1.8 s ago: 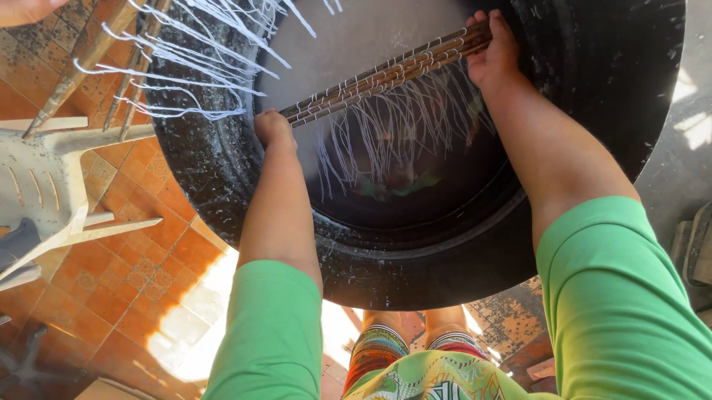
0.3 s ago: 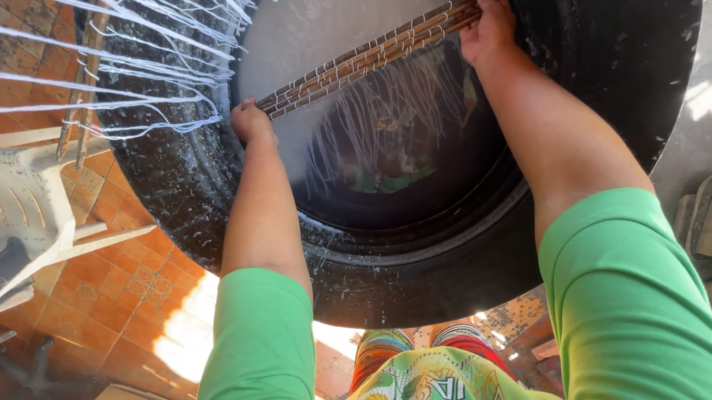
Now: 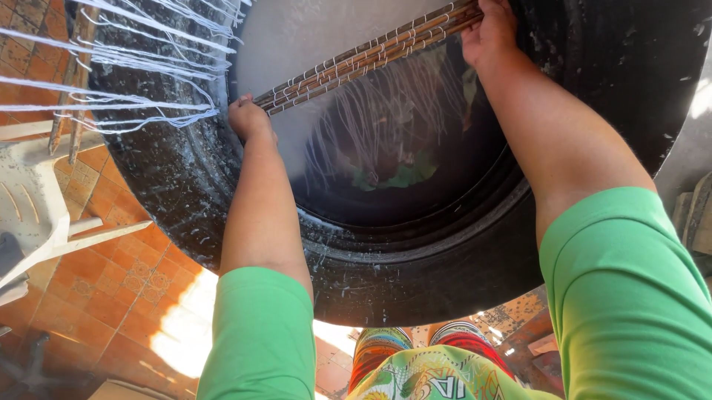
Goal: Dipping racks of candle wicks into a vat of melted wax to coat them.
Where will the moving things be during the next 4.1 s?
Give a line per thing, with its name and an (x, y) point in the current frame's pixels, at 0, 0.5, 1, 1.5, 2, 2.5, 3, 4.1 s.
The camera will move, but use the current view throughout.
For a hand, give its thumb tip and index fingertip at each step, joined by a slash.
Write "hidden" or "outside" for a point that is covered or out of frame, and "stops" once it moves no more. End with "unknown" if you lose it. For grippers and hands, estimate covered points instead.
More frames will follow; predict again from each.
bundle of wooden rods with white wicks: (365, 61) (369, 68) (372, 71) (372, 75) (371, 77) (375, 76) (395, 100) (449, 275)
left hand: (243, 103)/(252, 95) (252, 120)/(257, 110) (254, 124)/(261, 114) (254, 124)/(262, 117) (251, 125)/(261, 118) (253, 121)/(261, 115) (204, 160)/(223, 154) (255, 387)/(262, 372)
right hand: (478, 1)/outside outside (478, 6)/(482, 1) (477, 12)/(483, 6) (480, 11)/(483, 7) (484, 14)/(486, 8) (612, 20)/(610, 14) (693, 230)/(680, 214)

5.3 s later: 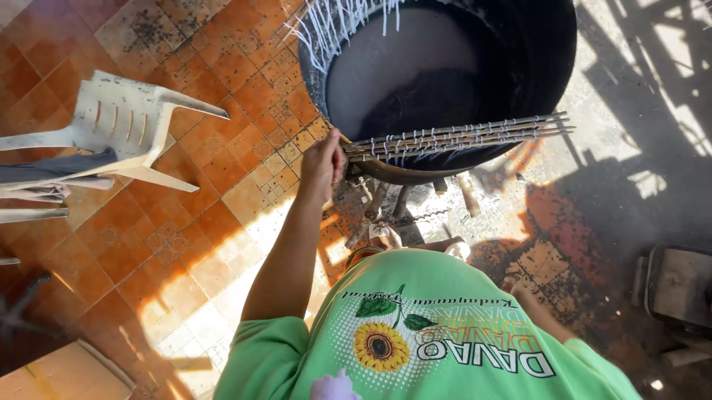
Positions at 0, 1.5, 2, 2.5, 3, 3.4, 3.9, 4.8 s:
left hand: (333, 132)/(340, 163) (508, 394)/outside outside outside outside outside outside outside
right hand: (521, 256)/(520, 259) outside outside outside outside outside outside outside

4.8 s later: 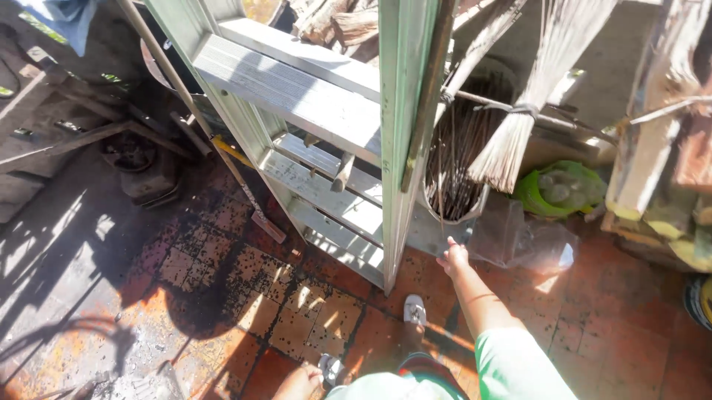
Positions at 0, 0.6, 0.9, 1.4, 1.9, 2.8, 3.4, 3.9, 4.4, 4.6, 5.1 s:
bare thin wooden stick: hidden (441, 216) (478, 284) (362, 352) outside outside outside outside outside outside outside
left hand: (322, 378)/(321, 378) outside outside outside outside outside outside outside outside stops
right hand: (450, 243)/(455, 239) (438, 249)/(437, 245) (438, 370)/(439, 363) (338, 395)/(334, 393) outside outside outside outside outside outside outside

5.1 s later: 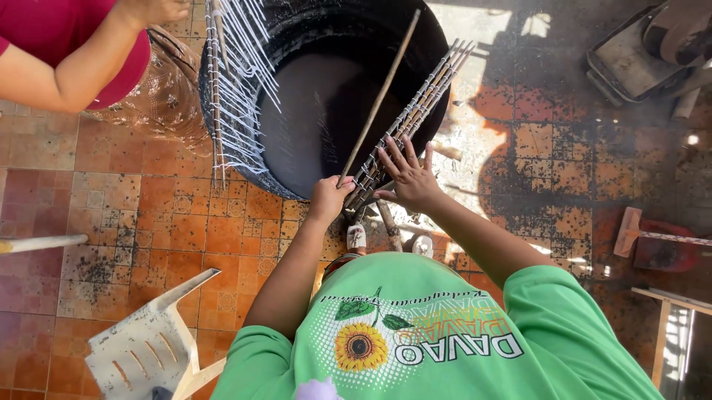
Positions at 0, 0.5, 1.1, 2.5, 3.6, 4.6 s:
single wooden rod with white wicks: hidden (383, 89) (307, 59) outside outside outside
bare thin wooden stick: (379, 98) (355, 85) (282, 76) (22, 12) (340, 104) (294, 100)
left hand: (353, 184)/(352, 179) (330, 173)/(327, 169) (252, 145)/(250, 147) (52, 80)/outside (281, 246)/(280, 220) (258, 252)/(252, 226)
right hand: (372, 197)/(379, 149) (375, 196)/(381, 150) (373, 195)/(378, 151) outside outside outside

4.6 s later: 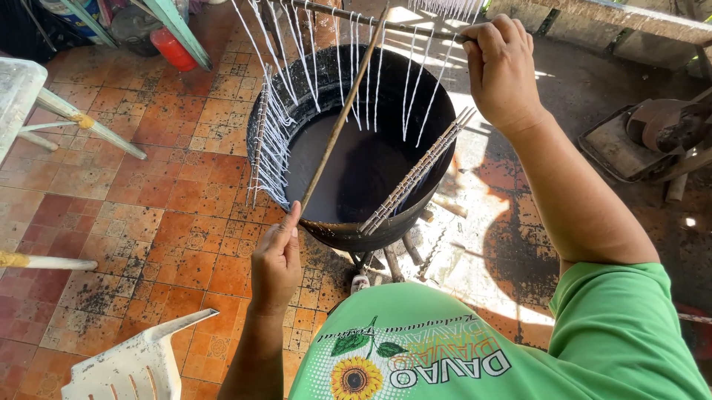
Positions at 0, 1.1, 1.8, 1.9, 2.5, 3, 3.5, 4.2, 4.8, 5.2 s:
single wooden rod with white wicks: (367, 20) (383, 20) (385, 15) (386, 14) (395, 7) outside outside outside outside (445, 15)
bare thin wooden stick: (343, 113) (324, 110) (333, 108) (325, 106) (328, 114) (348, 123) (357, 178) (365, 134) (361, 196) (399, 123)
left hand: (294, 232)/(295, 207) (284, 234)/(282, 207) (291, 227)/(290, 200) (288, 226)/(286, 199) (290, 233)/(290, 207) (311, 229)/(313, 205) (324, 243)/(328, 224) (312, 238)/(316, 212) (310, 272)/(316, 248) (325, 250)/(329, 223)
right hand: (472, 42)/(466, 37) (482, 38)/(477, 37) (490, 33)/(485, 28) (491, 32)/(487, 27) (501, 25)/(494, 19) (526, 8)/(517, 0) (537, 1)/outside outside (558, 10)/(554, 12) (583, 36)/(579, 34)

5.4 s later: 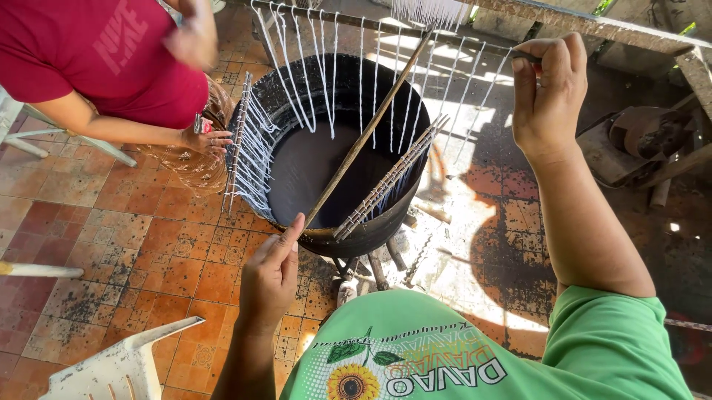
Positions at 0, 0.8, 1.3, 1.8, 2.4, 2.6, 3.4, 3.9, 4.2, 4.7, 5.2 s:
single wooden rod with white wicks: (389, 28) (399, 29) (402, 30) (410, 28) (439, 23) (468, 17) (610, 27) (638, 42) (636, 40) (625, 49) (632, 51)
bare thin wooden stick: (367, 130) (353, 133) (336, 130) (326, 125) (326, 115) (337, 149) (394, 136) (418, 166) (401, 188) (416, 116) (411, 110)
left hand: (293, 245)/(298, 217) (288, 249)/(289, 222) (280, 246)/(281, 220) (273, 244)/(274, 217) (272, 242)/(274, 216) (291, 246)/(292, 220) (323, 251)/(327, 224) (355, 239)/(366, 214) (338, 267)/(344, 243) (349, 227)/(357, 199) (349, 219)/(357, 190)
right hand: (523, 55)/(522, 53) (534, 58)/(533, 56) (541, 58)/(538, 56) (549, 58)/(548, 56) (579, 55)/(576, 55) (604, 51)/(603, 47) outside outside outside outside outside

